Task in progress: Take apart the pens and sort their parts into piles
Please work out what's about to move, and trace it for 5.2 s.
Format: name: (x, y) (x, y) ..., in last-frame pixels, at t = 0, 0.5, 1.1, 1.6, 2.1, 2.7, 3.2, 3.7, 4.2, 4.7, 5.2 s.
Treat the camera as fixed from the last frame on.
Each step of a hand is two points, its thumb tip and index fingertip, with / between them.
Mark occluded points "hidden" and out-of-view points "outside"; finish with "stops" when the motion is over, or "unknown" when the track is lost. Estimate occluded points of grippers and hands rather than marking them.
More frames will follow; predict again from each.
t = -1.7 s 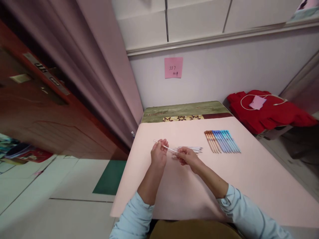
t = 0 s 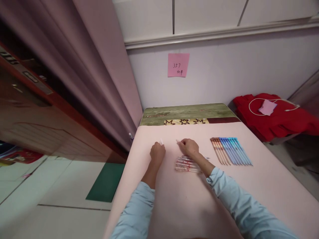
white pen refill: (161, 143) (174, 144) stops
white pen with translucent barrel: hidden hidden (194, 160) (195, 156) (190, 174) (190, 174) (189, 174) (189, 173) (194, 179) (203, 176) (185, 162)
white pen refill: hidden hidden hidden hidden hidden hidden hidden hidden (177, 164) (170, 160) (155, 152)
translucent pen cap: hidden hidden hidden hidden hidden hidden hidden hidden (167, 160) (157, 156) (152, 154)
left hand: (164, 145)/(162, 147) (159, 149)/(159, 152) (161, 160)/(162, 162) (179, 160)/(178, 159) (187, 160)/(185, 160) (182, 158)/(181, 157) (180, 157)/(178, 157) (178, 154)/(176, 154) (170, 151)/(168, 151) (161, 149)/(160, 150) (157, 149)/(156, 150)
right hand: (179, 142)/(181, 146) (194, 149)/(193, 150) (199, 160)/(199, 161) (198, 157)/(196, 157) (190, 173)/(186, 178) (191, 167)/(188, 175) (188, 172)/(189, 178) (189, 169)/(190, 176) (188, 176)/(191, 179) (197, 170)/(197, 175) (183, 164)/(186, 167)

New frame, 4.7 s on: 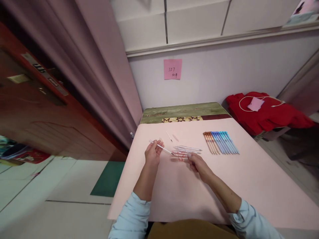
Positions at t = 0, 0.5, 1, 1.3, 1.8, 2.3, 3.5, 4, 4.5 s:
white pen with translucent barrel: (189, 157) (176, 149) (175, 138) stops
white pen refill: (164, 149) (152, 143) (164, 142) (164, 142) (164, 142) (164, 142) hidden hidden hidden
translucent pen cap: (152, 141) (148, 141) (154, 142) (157, 143) (159, 145) stops
white pen with translucent barrel: hidden hidden hidden hidden (188, 147) (182, 149) (178, 153) stops
left hand: (157, 140)/(156, 141) (154, 141)/(153, 142) (160, 141)/(159, 144) (160, 144)/(159, 146) (159, 146)/(158, 146) (180, 146)/(178, 144) (173, 143)/(172, 143) stops
right hand: (186, 155)/(187, 160) (176, 153)/(179, 156) (177, 137)/(178, 138) (182, 138)/(180, 138) (197, 149)/(196, 151) (186, 153)/(185, 156) (179, 158)/(182, 157) (180, 154)/(182, 159) (182, 154)/(182, 160)

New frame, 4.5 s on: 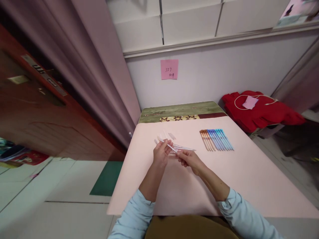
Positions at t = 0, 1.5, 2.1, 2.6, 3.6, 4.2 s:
white pen with translucent barrel: (175, 151) (176, 136) (176, 137) (176, 137) hidden hidden
white pen refill: (169, 146) (161, 140) (161, 140) (161, 140) hidden hidden
translucent pen cap: (159, 139) (153, 133) (151, 139) (153, 142) stops
left hand: (167, 141)/(166, 141) (157, 136)/(155, 137) (155, 142)/(153, 141) (154, 145)/(153, 144) (173, 141)/(172, 142) (171, 139)/(170, 139)
right hand: (177, 151)/(179, 157) (179, 135)/(177, 137) (188, 147)/(188, 149) (188, 149)/(188, 149) (173, 152)/(176, 155) (177, 145)/(175, 153)

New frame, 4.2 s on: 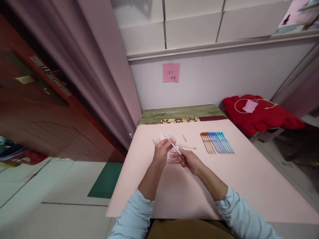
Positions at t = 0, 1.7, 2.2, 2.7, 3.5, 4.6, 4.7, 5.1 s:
white pen with translucent barrel: (176, 149) (179, 144) (184, 137) (173, 138) hidden hidden hidden hidden
translucent pen cap: hidden (153, 136) (151, 139) (149, 143) (152, 144) hidden hidden hidden
white pen with translucent barrel: hidden hidden (181, 145) (180, 145) (179, 143) (173, 150) stops
left hand: (172, 140)/(172, 141) (160, 136)/(158, 140) unknown
right hand: (178, 147)/(176, 155) (178, 144)/(181, 149) (184, 137)/(187, 137) (173, 139)/(175, 140) (182, 148)/(182, 151) (176, 150)/(175, 158) (176, 151)/(175, 158) (176, 153)/(176, 156)

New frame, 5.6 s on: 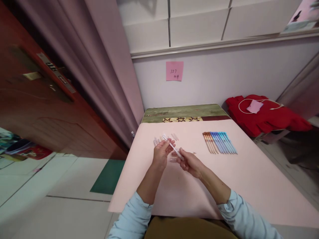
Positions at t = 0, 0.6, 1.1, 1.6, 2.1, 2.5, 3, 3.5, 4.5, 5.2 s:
white pen with translucent barrel: (176, 151) (175, 151) (175, 137) (177, 139) (175, 137) (175, 137) hidden hidden hidden hidden
white pen refill: hidden (166, 145) (163, 137) (164, 140) (164, 140) (164, 140) hidden hidden hidden hidden
translucent pen cap: hidden hidden (158, 133) (150, 140) (154, 144) (154, 144) hidden hidden hidden hidden
pink and white pen: hidden hidden hidden hidden (181, 150) (181, 151) (176, 144) (173, 150) stops
left hand: (170, 140)/(170, 140) (168, 143)/(166, 147) (163, 135)/(161, 138) (152, 142)/(151, 143) (151, 142)/(152, 145) (148, 147)/(149, 149) (170, 144)/(171, 141) (172, 144)/(173, 145) (171, 141)/(170, 142) (170, 140)/(169, 142)
right hand: (178, 149)/(175, 155) (176, 151)/(174, 157) (175, 139)/(176, 141) (179, 139)/(179, 141) (190, 152)/(189, 151) (189, 152)/(190, 153) (180, 148)/(179, 151) (174, 154)/(173, 157) (175, 151)/(175, 157) (176, 151)/(176, 155)

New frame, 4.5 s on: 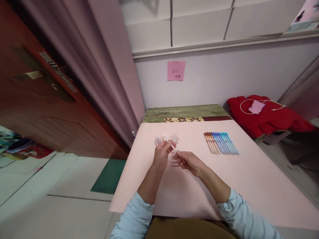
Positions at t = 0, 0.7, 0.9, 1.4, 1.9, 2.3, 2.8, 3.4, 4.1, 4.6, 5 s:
pink and white pen: (174, 149) (175, 150) (178, 153) (175, 153) (176, 140) (176, 138) (176, 137) hidden hidden hidden hidden
white pen refill: hidden (172, 146) (171, 145) (166, 145) (164, 141) (164, 141) (164, 141) hidden hidden hidden hidden
translucent pink pen cap: hidden hidden (162, 137) (159, 135) (158, 134) (151, 139) (153, 144) hidden hidden hidden hidden
pink and white pen: hidden hidden hidden hidden (181, 153) (181, 153) (181, 153) (181, 147) (177, 149) stops
left hand: (172, 141)/(171, 142) (172, 140)/(171, 142) (168, 138)/(167, 139) (170, 143)/(167, 147) (163, 136)/(160, 139) (152, 140)/(152, 143) (151, 143)/(152, 146) (158, 145)/(159, 145) (175, 142)/(175, 143) (174, 140)/(173, 141) (174, 140)/(173, 140)
right hand: (176, 151)/(176, 157) (178, 151)/(178, 155) (177, 153)/(180, 156) (177, 151)/(177, 158) (177, 140)/(178, 143) (176, 138)/(177, 140) (190, 153)/(189, 153) (189, 150)/(186, 150) (178, 152)/(178, 155) (178, 149)/(179, 153) (180, 147)/(177, 153)

